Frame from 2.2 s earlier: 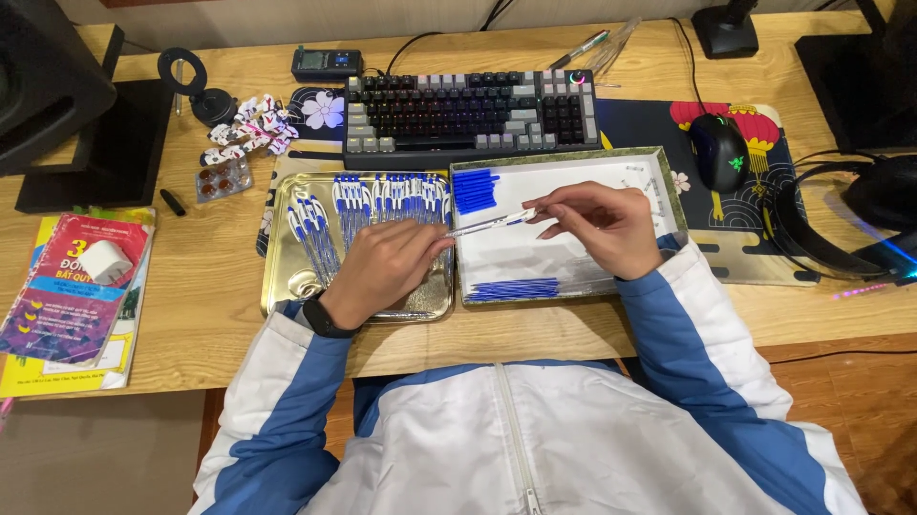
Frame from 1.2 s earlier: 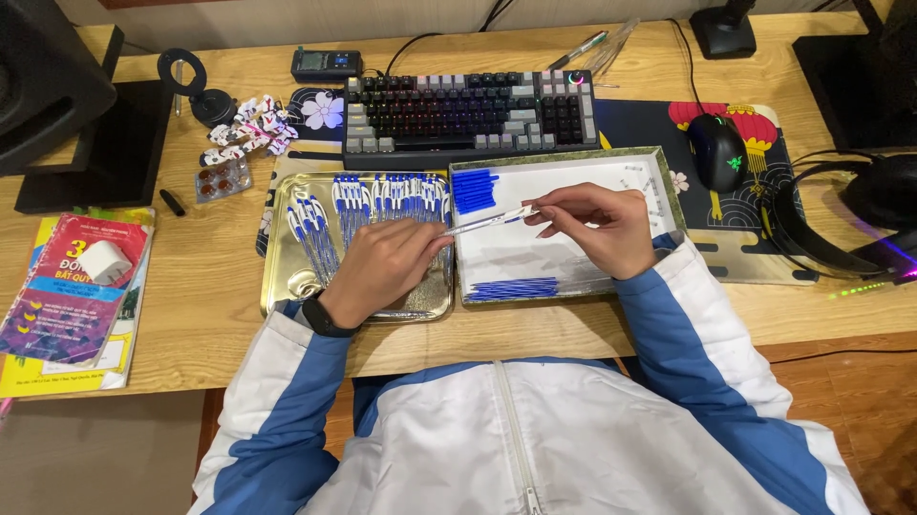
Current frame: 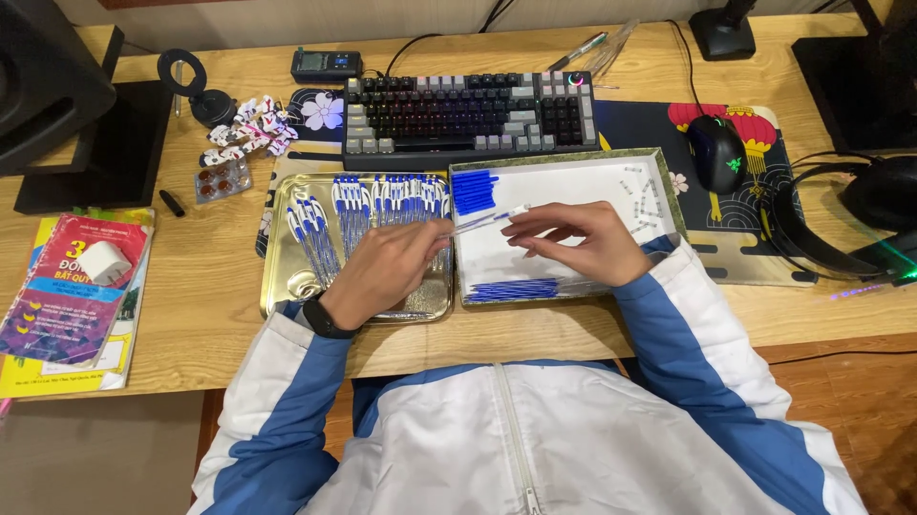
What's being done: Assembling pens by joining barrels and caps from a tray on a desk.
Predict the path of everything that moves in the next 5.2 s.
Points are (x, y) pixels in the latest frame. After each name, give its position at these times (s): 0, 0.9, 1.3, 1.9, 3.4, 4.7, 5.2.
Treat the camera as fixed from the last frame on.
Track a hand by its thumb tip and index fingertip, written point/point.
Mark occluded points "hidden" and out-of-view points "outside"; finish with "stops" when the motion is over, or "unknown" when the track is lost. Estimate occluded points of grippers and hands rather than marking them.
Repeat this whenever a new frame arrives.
thin blue ink refill: hidden (513, 290) (513, 277) (567, 218) hidden hidden hidden
right hand: (523, 245)/(509, 221) (510, 291)/(513, 289) (512, 286)/(516, 279) (559, 220)/(551, 222) (478, 233)/(464, 215) (499, 246)/(495, 235) (482, 231)/(477, 229)

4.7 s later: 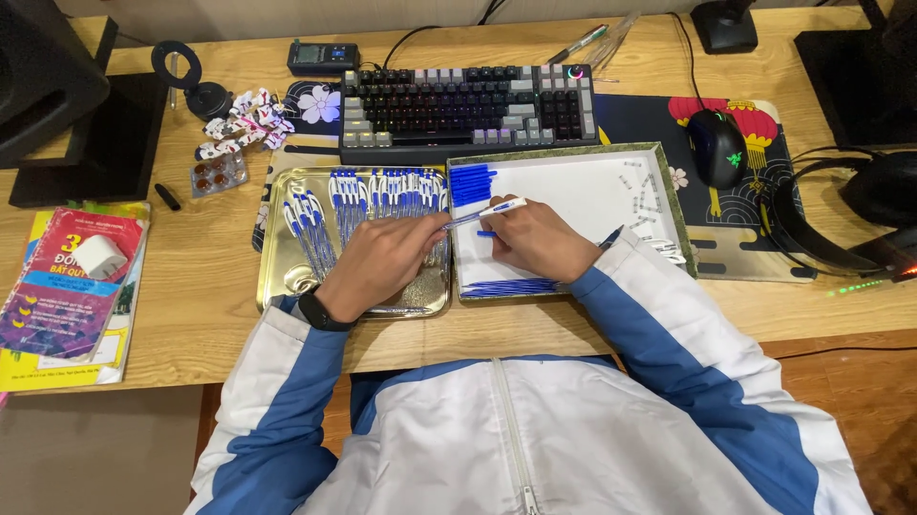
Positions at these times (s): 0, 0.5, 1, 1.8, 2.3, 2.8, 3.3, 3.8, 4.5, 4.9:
blue plastic plunger tube: (489, 233) (489, 216) (518, 204) (540, 187) (541, 185) (543, 186) (544, 188) (543, 191) (542, 195) (537, 208)
right hand: (497, 241)/(493, 230) (480, 226)/(475, 224) (503, 213)/(486, 196) (524, 200)/(514, 190) (526, 201)/(516, 188) (527, 201)/(517, 189) (530, 200)/(520, 187) (530, 203)/(517, 193) (528, 207)/(513, 195) (522, 223)/(505, 208)

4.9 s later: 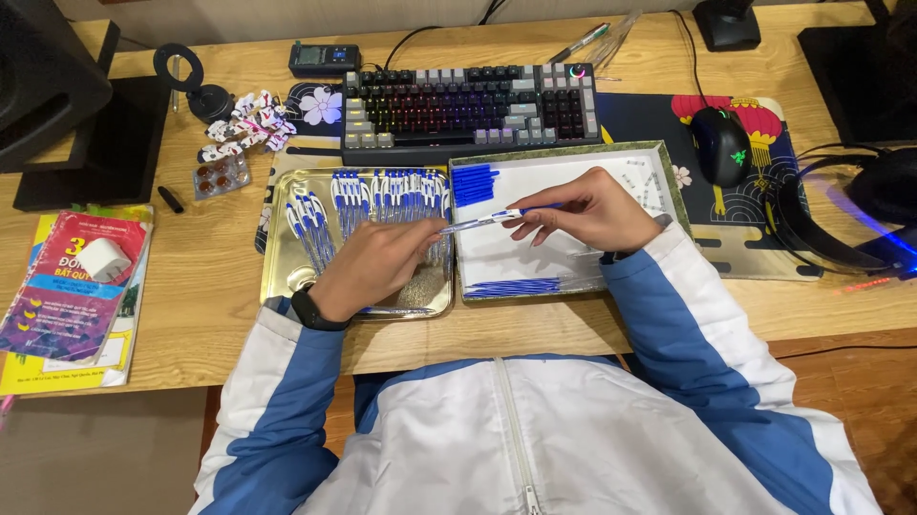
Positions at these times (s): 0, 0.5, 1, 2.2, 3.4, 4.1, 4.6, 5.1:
clear pen barrel with white clip: (477, 222) (477, 223) (479, 232) (473, 234) (490, 238) hidden hidden hidden
left hand: (425, 236)/(446, 234) (428, 237)/(447, 234) (434, 240)/(453, 240) (444, 242)/(460, 232) (447, 249)/(458, 241) (396, 223)/(387, 184) (402, 218)/(370, 186) (403, 211)/(391, 188)
right hand: (524, 222)/(507, 208) (525, 220)/(500, 208) (503, 245)/(470, 221) (509, 231)/(475, 229) (488, 249)/(471, 237) (507, 210)/(502, 156) (531, 197)/(523, 186) (578, 241)/(577, 229)

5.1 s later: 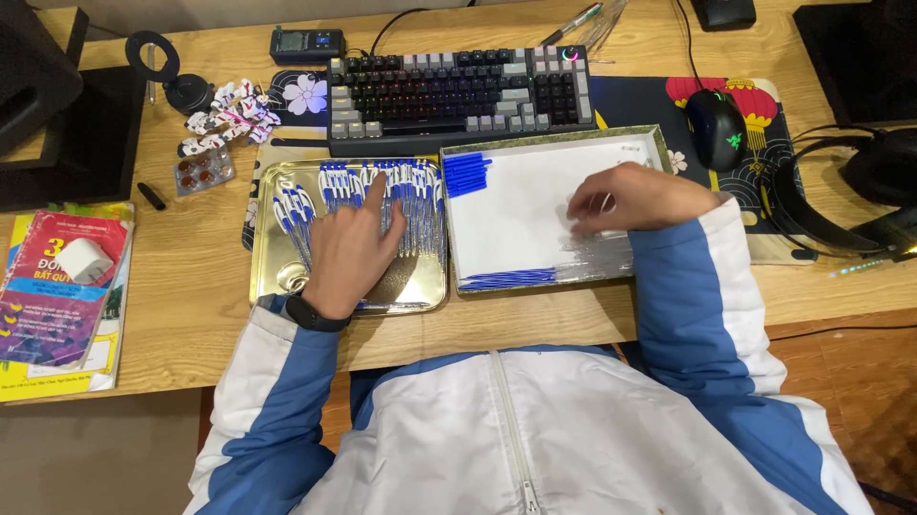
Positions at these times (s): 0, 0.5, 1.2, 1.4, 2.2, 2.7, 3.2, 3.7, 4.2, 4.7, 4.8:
clear pen barrel with white clip: hidden hidden hidden hidden hidden hidden hidden hidden (594, 239) (579, 188) (576, 187)
left hand: (393, 203)/(380, 179) (399, 206)/(389, 182) (398, 209)/(390, 191) (398, 210)/(392, 193) (397, 210)/(394, 198) (401, 211)/(396, 202) (403, 217)/(396, 208) (402, 217)/(397, 208) (403, 219)/(398, 209) (401, 212)/(400, 201) (402, 211)/(403, 199)
right hand: (574, 230)/(572, 218) (588, 250)/(588, 239) (585, 243)/(589, 236) (576, 230)/(577, 225) (595, 188)/(583, 175) (587, 230)/(591, 223) (586, 230)/(588, 223) (590, 235)/(588, 218) (587, 244)/(591, 233) (577, 195)/(569, 185) (572, 195)/(565, 184)

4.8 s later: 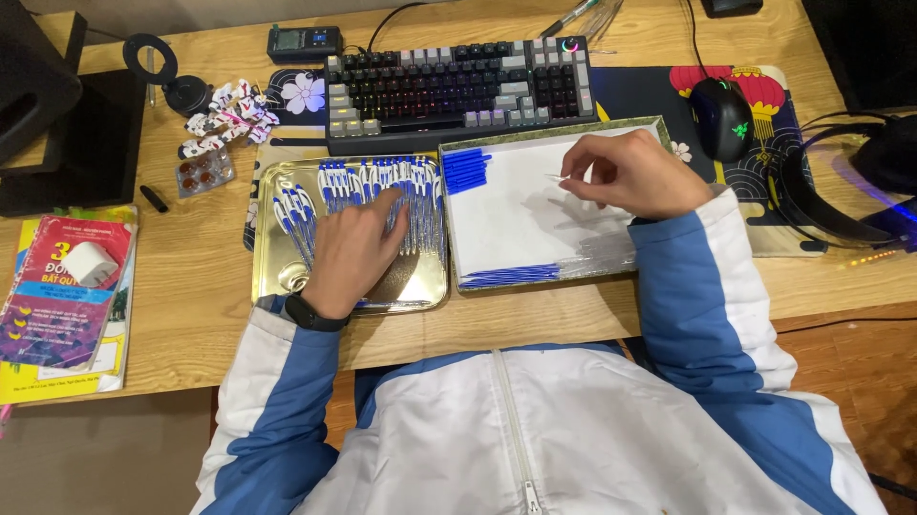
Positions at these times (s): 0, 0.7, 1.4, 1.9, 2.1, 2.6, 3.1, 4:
clear pen barrel with white clip: (576, 180) (484, 237) (479, 204) stops
thin blue ink refill: hidden hidden hidden (502, 271) (503, 276) (583, 191) (650, 120) (630, 126)
left hand: (400, 208)/(401, 196) (449, 253)/(465, 232) (434, 225)/(440, 212) stops
right hand: (573, 189)/(565, 177) (488, 243)/(479, 237) (550, 153)/(500, 181) (490, 280)/(493, 269) (490, 279)/(493, 276) (504, 217)/(485, 187) (643, 159)/(648, 146) (599, 157)/(602, 146)

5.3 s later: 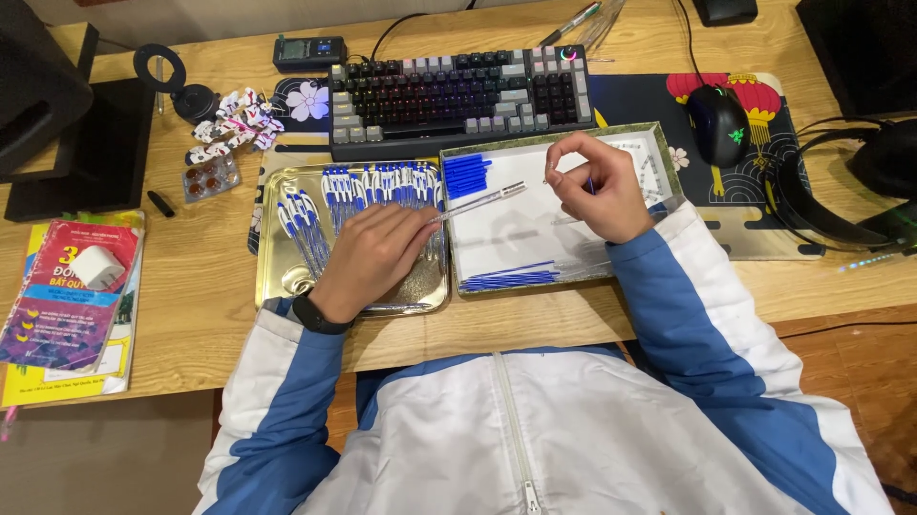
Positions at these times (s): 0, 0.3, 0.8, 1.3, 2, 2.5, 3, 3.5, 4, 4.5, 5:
thin blue ink refill: (592, 185) (590, 186) (585, 188) (582, 196) hidden hidden (606, 202) (580, 181) (563, 179) (616, 149) (594, 168)
small metal spring: (546, 180) (542, 176) (533, 181) (529, 189) hidden hidden hidden hidden hidden hidden hidden
right hand: (551, 176)/(548, 168) (549, 175)/(547, 167) (544, 179)/(541, 171) (536, 189)/(536, 182) (528, 206)/(504, 194) (570, 224)/(517, 227) (586, 166)/(551, 123) (594, 132)/(559, 110) (556, 152)/(559, 177) (581, 150)/(559, 147) (564, 173)/(543, 181)

